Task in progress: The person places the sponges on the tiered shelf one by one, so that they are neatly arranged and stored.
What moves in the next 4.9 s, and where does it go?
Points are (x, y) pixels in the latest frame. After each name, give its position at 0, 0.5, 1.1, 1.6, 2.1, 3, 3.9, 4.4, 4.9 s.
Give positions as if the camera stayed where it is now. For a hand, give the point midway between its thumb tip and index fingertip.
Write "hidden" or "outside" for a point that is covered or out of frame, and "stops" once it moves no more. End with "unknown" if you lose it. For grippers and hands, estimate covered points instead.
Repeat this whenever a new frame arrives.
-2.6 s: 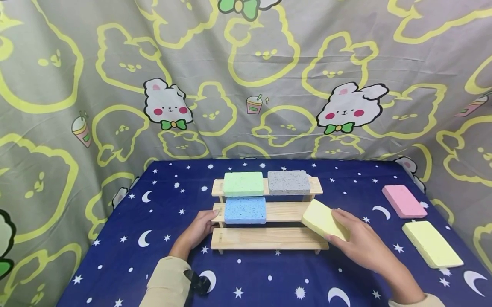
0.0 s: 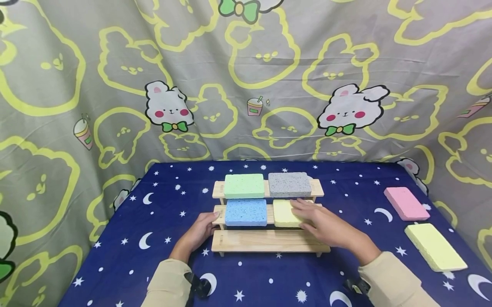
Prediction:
pink sponge: (407, 204) (407, 204) (407, 204) (407, 204) (407, 204) (407, 204) (407, 203) (406, 205) (394, 202)
right hand: (296, 218) (297, 218) (309, 221) (328, 215) (357, 205) (405, 198) (413, 212) (412, 213) (400, 213)

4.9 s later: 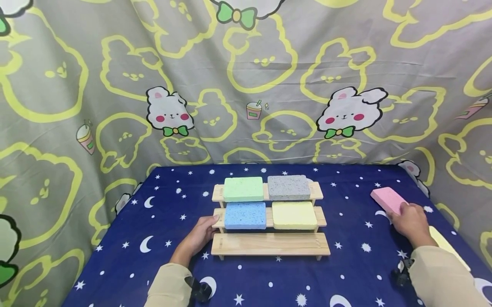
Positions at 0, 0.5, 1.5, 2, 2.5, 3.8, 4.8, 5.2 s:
pink sponge: (394, 204) (383, 200) (357, 180) (337, 179) (303, 196) (248, 251) (244, 244) (244, 243)
right hand: (401, 215) (392, 211) (370, 188) (349, 189) (314, 203) (255, 258) (251, 251) (262, 250)

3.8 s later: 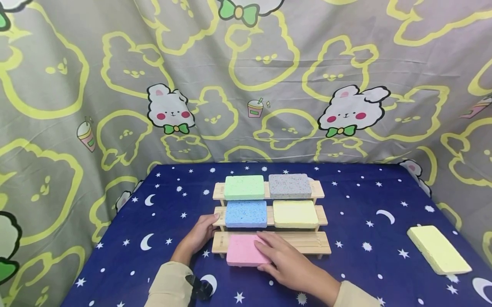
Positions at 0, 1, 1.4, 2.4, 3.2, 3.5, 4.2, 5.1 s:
yellow sponge: (439, 249) (439, 249) (439, 249) (439, 249) (439, 249) (439, 249) (439, 250) (418, 241)
right hand: (256, 256) (252, 249) (262, 249) (341, 237) (421, 233) (432, 246) (446, 260) (425, 250)

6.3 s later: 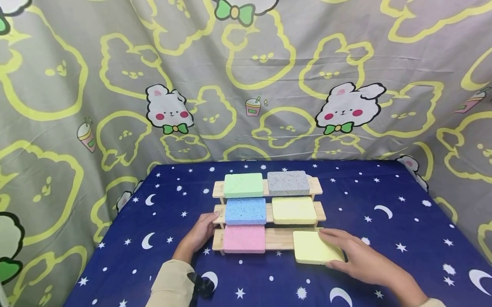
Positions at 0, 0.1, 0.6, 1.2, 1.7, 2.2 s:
yellow sponge: (318, 247) (314, 246) (299, 242) stops
right hand: (323, 250) (318, 249) (305, 246) (305, 245) (308, 246) (315, 246)

